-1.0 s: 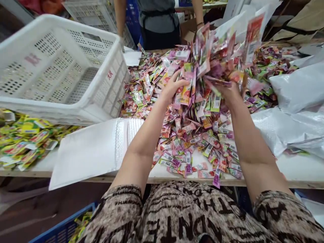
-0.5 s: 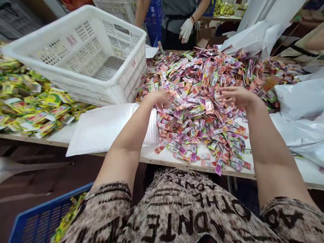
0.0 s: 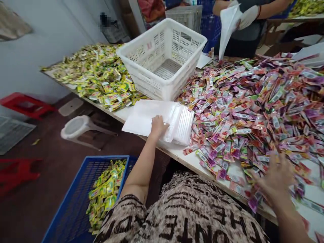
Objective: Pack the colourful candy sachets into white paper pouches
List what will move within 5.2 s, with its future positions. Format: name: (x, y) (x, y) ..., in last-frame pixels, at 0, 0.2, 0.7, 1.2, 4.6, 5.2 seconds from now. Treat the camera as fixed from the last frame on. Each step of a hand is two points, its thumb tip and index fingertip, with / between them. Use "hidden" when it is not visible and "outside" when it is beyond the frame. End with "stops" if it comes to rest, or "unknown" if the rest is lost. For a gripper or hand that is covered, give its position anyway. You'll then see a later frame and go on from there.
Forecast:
white padded pouch: (149, 118) (144, 117) (145, 117) (176, 107) (299, 132) (280, 132)
handful of colourful candy sachets: hidden hidden hidden (252, 130) hidden (295, 128)
left hand: (163, 123)/(160, 120) (162, 123)/(161, 117) (159, 120)/(159, 115) (186, 109)/(183, 115) (312, 182)/(304, 185) (282, 105)/(277, 110)
right hand: (248, 164)/(266, 149) (235, 167)/(244, 151) (246, 135)/(253, 114) (239, 137)/(246, 124) unknown

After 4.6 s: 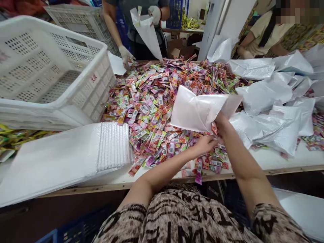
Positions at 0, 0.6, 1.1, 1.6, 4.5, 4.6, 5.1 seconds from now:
white padded pouch: (202, 111) (186, 119) (185, 111) (204, 112) (210, 106) stops
handful of colourful candy sachets: hidden (194, 112) (197, 117) (200, 123) hidden hidden hidden
left hand: (218, 142)/(217, 146) (176, 99)/(178, 103) (175, 97)/(172, 100) (183, 112)/(175, 83) (98, 149)/(96, 146) (94, 151)/(87, 149) (94, 151)/(84, 159)

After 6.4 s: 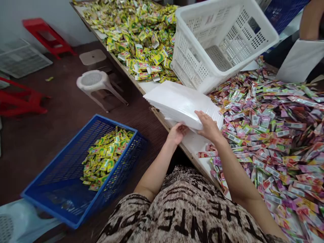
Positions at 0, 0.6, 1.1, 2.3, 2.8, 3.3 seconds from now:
stack of white padded pouches: (182, 105) (182, 94) (183, 109) stops
handful of colourful candy sachets: hidden hidden hidden hidden (271, 162) (294, 172)
left hand: (183, 122)/(182, 121) (191, 127)/(193, 117) (202, 126)/(202, 115) (228, 157)/(229, 138) (276, 156)/(273, 143) (261, 158)/(267, 153)
right hand: (198, 130)/(195, 111) (212, 117)/(208, 104) (229, 175)/(234, 158) unknown

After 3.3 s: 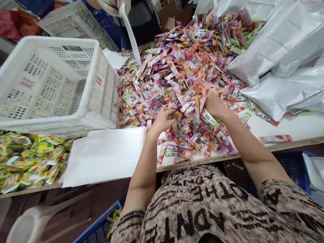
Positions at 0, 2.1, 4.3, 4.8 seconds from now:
white padded pouch: (115, 153) (160, 121) (158, 91) (158, 94)
handful of colourful candy sachets: (192, 105) (193, 94) hidden (178, 119)
left hand: (175, 120)/(176, 111) (180, 119)/(179, 116) (165, 120)/(167, 117) (163, 125)/(165, 124)
right hand: (195, 100)/(192, 94) (193, 112)/(195, 104) unknown

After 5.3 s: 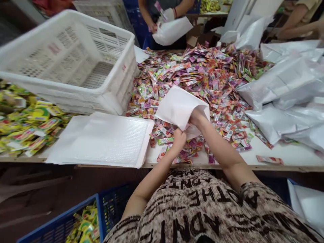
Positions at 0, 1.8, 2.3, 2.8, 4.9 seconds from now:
white padded pouch: (181, 110) (178, 115) (182, 108) (270, 66) (270, 66)
white padded pouch: hidden hidden hidden (115, 140) (134, 134)
left hand: (187, 130)/(189, 129) (193, 130)/(190, 135) (183, 116)/(192, 117) (182, 149)/(178, 134) (145, 133)/(145, 131)

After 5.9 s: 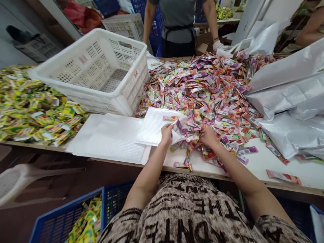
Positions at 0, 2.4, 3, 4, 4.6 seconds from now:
white padded pouch: (159, 126) (164, 112) (170, 112) (181, 107) (178, 111)
handful of colourful candy sachets: (191, 128) hidden (180, 117) (179, 115) (174, 119)
left hand: (176, 124)/(176, 124) (185, 134)/(185, 134) (183, 129)/(188, 121) (172, 114)/(172, 96) (168, 123)/(168, 112)

